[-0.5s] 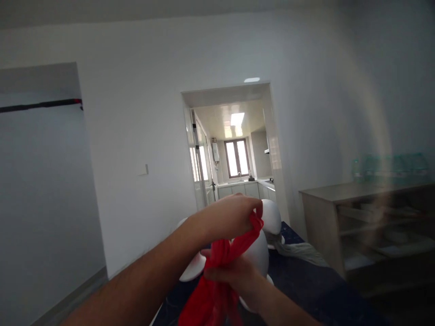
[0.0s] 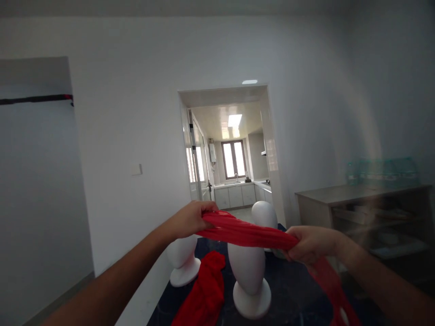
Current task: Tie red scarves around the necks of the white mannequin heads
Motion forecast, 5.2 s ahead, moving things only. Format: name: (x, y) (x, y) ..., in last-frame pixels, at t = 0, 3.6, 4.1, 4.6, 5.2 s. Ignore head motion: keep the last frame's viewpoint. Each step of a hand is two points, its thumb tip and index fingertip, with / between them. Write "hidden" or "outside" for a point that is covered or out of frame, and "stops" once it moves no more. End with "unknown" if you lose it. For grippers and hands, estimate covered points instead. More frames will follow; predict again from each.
red scarf: (251, 235) hidden hidden (249, 312) (248, 308)

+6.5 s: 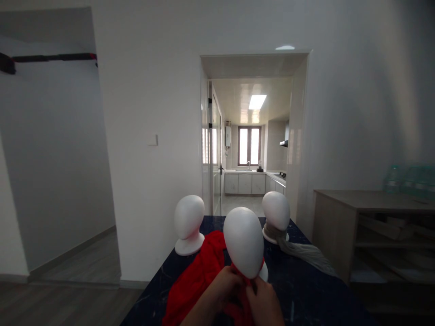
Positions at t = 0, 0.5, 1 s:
left hand: (244, 288)/(249, 281) (241, 282)/(237, 281) (236, 279)/(238, 279)

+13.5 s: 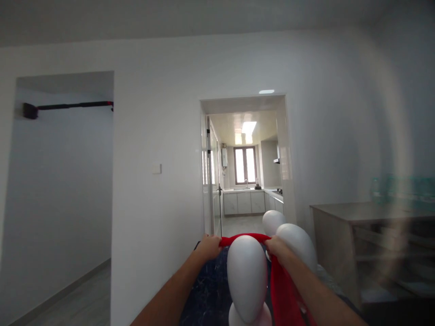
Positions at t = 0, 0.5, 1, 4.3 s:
red scarf: (275, 267) (274, 324) outside (232, 321)
left hand: (223, 248)/(221, 248) (243, 325)/outside outside/(252, 324) (225, 297)/(222, 295)

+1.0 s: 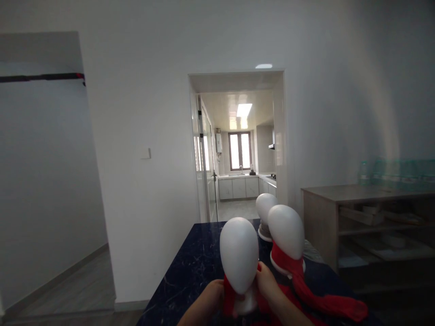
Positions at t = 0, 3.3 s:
red scarf: (258, 297) (226, 290)
left hand: (239, 293)/(243, 291) (219, 271)/(217, 270)
right hand: (250, 269)/(249, 268) (241, 291)/(243, 294)

